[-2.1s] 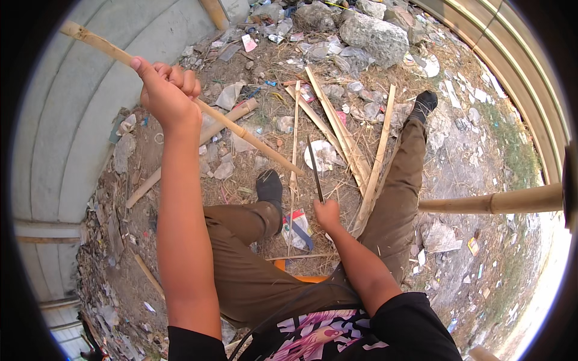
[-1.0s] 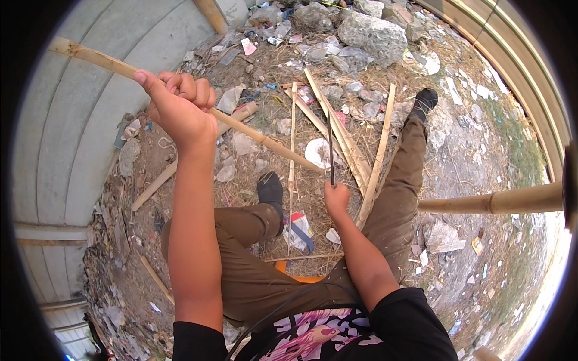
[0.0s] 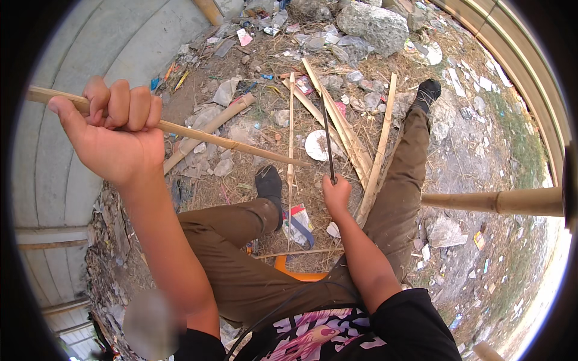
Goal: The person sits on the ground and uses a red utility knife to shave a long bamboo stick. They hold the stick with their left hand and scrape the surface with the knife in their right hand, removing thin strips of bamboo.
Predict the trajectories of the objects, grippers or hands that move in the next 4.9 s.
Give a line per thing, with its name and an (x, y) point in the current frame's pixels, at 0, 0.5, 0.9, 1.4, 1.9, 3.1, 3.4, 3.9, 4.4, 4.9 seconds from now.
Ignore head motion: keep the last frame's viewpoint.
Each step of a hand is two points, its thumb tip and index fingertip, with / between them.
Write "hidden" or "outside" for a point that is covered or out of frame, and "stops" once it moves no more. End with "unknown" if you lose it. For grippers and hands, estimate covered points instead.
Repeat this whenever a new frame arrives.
long split bamboo stick: (185, 132) (209, 117) (196, 120) (190, 116) (200, 110) (210, 97) (207, 99) (203, 100) (199, 98) (190, 102)
machete with wooden handle: (329, 152) (328, 148) (318, 163) (312, 160) (323, 132) (316, 167) (318, 150) (315, 162) (317, 169) (312, 167)
left hand: (54, 102)/(100, 118) (96, 98)/(150, 107) (93, 106)/(135, 113) (91, 103)/(130, 111) (94, 84)/(142, 96) (117, 47)/(159, 70) (115, 58)/(157, 77) (111, 60)/(153, 75) (110, 64)/(150, 77) (103, 71)/(141, 84)
right hand: (327, 176)/(330, 183) (325, 173)/(328, 179) (319, 182)/(325, 189) (313, 178)/(320, 185) (321, 157)/(324, 163) (316, 182)/(324, 186) (318, 172)/(323, 176) (319, 181)/(325, 184) (321, 184)/(328, 190) (317, 184)/(323, 190)

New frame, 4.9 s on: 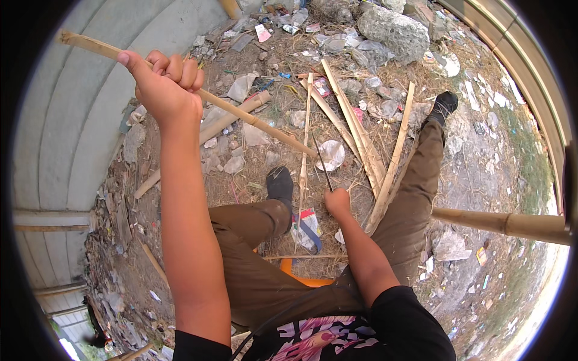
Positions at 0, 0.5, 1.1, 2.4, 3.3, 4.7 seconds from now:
long split bamboo stick: (211, 98) (214, 98) (208, 102) hidden (225, 132) (226, 123)
machete with wooden handle: (325, 171) (329, 173) (328, 164) (370, 162) (337, 161) (337, 179)
right hand: (329, 189)/(334, 195) (331, 190)/(336, 194) (327, 184)/(334, 188) (360, 181)/(362, 188) (339, 185)/(344, 190) (336, 199)/(341, 204)

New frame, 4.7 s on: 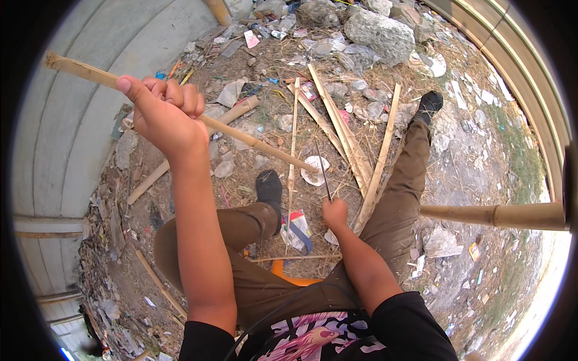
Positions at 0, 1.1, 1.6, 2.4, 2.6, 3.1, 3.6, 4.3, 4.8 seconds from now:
long split bamboo stick: (215, 125) (213, 133) (220, 130) (198, 133) (199, 131) (195, 136) (195, 135) (198, 131) (195, 138)
machete with wooden handle: (325, 180) (328, 183) (332, 171) (321, 183) (322, 185) (317, 179) (312, 170) (317, 183) (315, 189)
left hand: (114, 82)/(157, 103) (109, 98)/(150, 116) (99, 91)/(146, 113) (100, 114)/(138, 123) (103, 104)/(140, 120) (98, 110)/(136, 127) (99, 107)/(137, 124) (102, 103)/(140, 117) (78, 107)/(116, 127)
right hand: (325, 200)/(331, 205) (325, 197)/(330, 200) (330, 190)/(335, 197) (321, 199)/(326, 203) (323, 203)/(331, 206) (319, 196)/(325, 199) (317, 193)/(323, 195) (323, 205)/(330, 207) (323, 208)/(330, 212)

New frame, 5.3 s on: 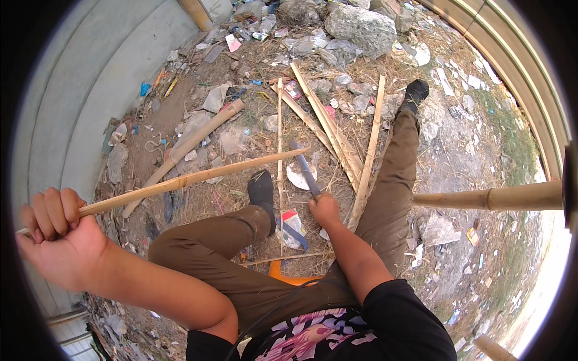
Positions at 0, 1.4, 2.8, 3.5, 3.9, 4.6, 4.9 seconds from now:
long split bamboo stick: (167, 185) (268, 165) (336, 198) (342, 210) (364, 226) (354, 217) (363, 221)
machete with wooden handle: (307, 174) (309, 186) stops
red utility knife: hidden hidden (415, 260) (329, 274) (357, 255) (376, 204) (414, 176)
left hand: (27, 222)/(43, 238) (255, 266)/(252, 267) (285, 275)/(280, 282) (307, 288)/(310, 298) (315, 303)/(317, 313) (315, 295)/(313, 305) (316, 296)/(315, 308)
right hand: (313, 199)/(322, 200) (396, 236)/(397, 233) (407, 262)/(408, 262) (327, 286)/(342, 280) (353, 268)/(362, 267) (382, 213)/(392, 218) (413, 189)/(419, 196)

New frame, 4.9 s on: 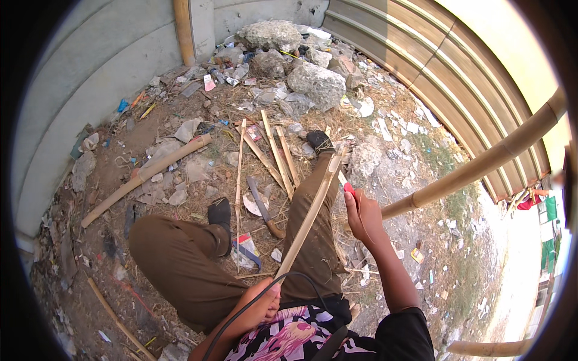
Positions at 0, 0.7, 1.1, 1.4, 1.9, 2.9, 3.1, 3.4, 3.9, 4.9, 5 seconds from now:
long split bamboo stick: (310, 218) (290, 196) (306, 201) (314, 215) (311, 203) (319, 206) (314, 209) (319, 213) (319, 216) (317, 211) (317, 212)
red utility knife: (348, 188) (290, 248) (302, 254) (324, 216) (301, 260) (313, 247) (310, 245) (348, 192) (351, 194) (327, 223) (321, 236)
left hand: (276, 286)/(276, 298) (267, 261)/(272, 270) (274, 273)/(280, 283) (284, 286)/(283, 298) (280, 276)/(278, 292) (281, 283)/(278, 297) (280, 283)/(276, 296) (283, 287)/(278, 302) stops
right hand: (347, 196)/(353, 204) (294, 259)/(306, 250) (301, 248)/(313, 250) (318, 221)/(321, 226) (303, 251)/(311, 256) (316, 241)/(323, 243) (312, 245)/(318, 244) (341, 203)/(345, 205) (342, 205)/(347, 209) (329, 228)/(335, 228) (322, 240)/(329, 238)

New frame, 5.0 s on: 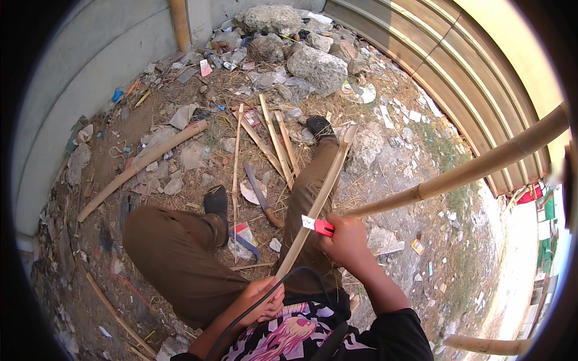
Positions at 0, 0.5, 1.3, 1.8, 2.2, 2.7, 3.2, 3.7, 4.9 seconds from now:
long split bamboo stick: (319, 202) (313, 204) (334, 211) (320, 207) (323, 210) (320, 205) (322, 206) (327, 209) (326, 208)
red utility knife: (322, 227) (331, 207) (375, 162) (310, 255) (348, 192) (316, 242) (322, 236) (373, 165) (365, 160)
left hand: (279, 281)/(276, 298) (271, 277)/(270, 300) (279, 287)/(276, 310) (283, 283)/(278, 296) (285, 285)/(280, 298) stops
right hand: (323, 231)/(331, 229) (328, 213)/(336, 215) (368, 164)/(371, 175) (309, 257)/(319, 255) (348, 197)/(350, 202) (317, 246)/(325, 244) (323, 239)/(332, 238) (365, 170)/(367, 179) (355, 163)/(358, 177)

